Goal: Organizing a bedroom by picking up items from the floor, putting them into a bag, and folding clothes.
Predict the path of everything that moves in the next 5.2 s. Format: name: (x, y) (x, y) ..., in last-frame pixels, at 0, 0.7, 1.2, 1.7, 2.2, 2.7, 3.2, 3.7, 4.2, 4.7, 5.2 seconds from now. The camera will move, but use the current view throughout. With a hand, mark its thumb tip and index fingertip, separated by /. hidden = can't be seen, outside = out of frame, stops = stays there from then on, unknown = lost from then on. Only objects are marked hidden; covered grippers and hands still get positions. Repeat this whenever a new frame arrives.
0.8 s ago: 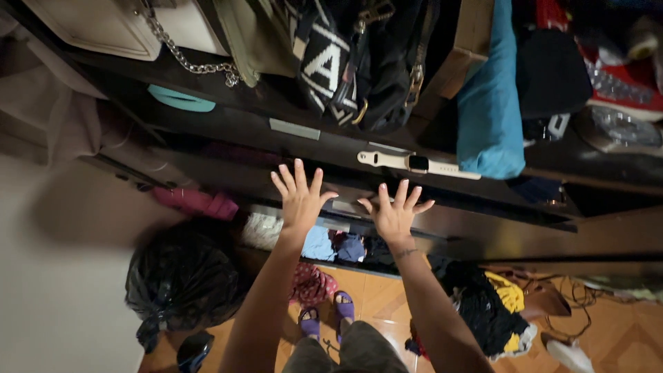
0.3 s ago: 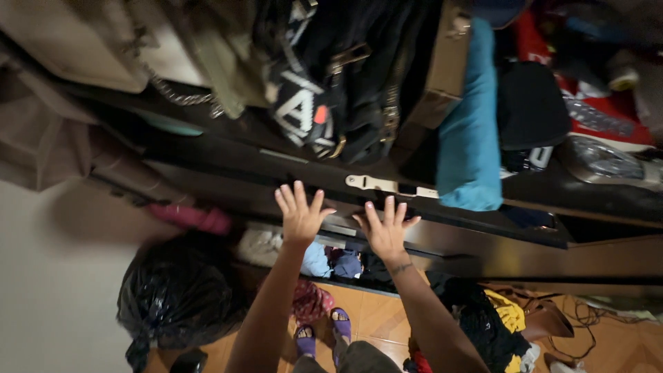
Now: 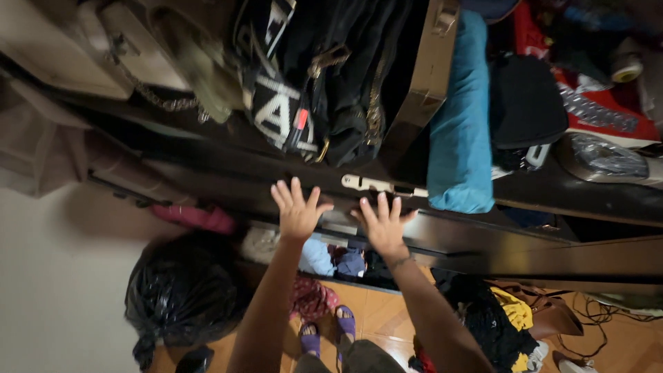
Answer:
pink polka-dot shorts: (311, 298) (311, 298) (311, 298) (311, 298) (283, 310) outside outside outside outside hidden outside
left hand: (331, 206)/(321, 185) (314, 370)/(299, 352) (313, 360)/(303, 340) (300, 305)/(290, 293) (316, 320)/(314, 310) outside/(282, 364) outside outside outside outside outside
right hand: (357, 211)/(358, 198) (315, 350)/(307, 339) (317, 351)/(307, 342) (315, 314)/(306, 306) (312, 310)/(303, 302) (331, 368)/(331, 353) outside/(370, 365) outside outside outside outside

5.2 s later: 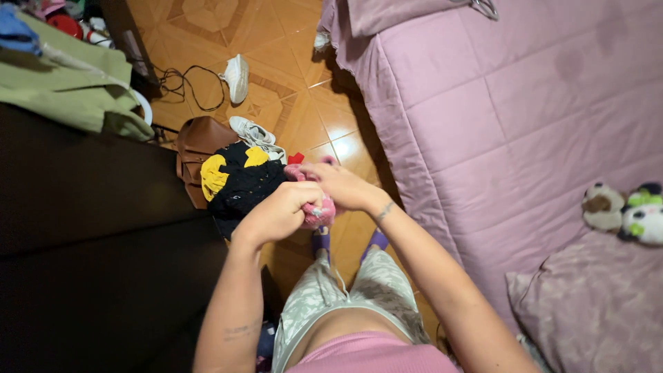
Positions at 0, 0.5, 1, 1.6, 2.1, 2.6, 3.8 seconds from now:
pink polka-dot shorts: (316, 202) (334, 210) (397, 205) (462, 245) (470, 236) (425, 261) (470, 200)
left hand: (296, 208)/(314, 212) (290, 222)/(287, 215) (375, 186)/(367, 174) (433, 242)/(460, 226) (436, 195)/(441, 176) (411, 230)/(416, 208) (468, 158)/(483, 150)
right hand: (319, 191)/(307, 186) (392, 205)/(386, 193) (430, 198)/(438, 193) (459, 250)/(499, 223) (556, 269)/(541, 258) (465, 288)/(491, 269) (509, 230)/(530, 223)

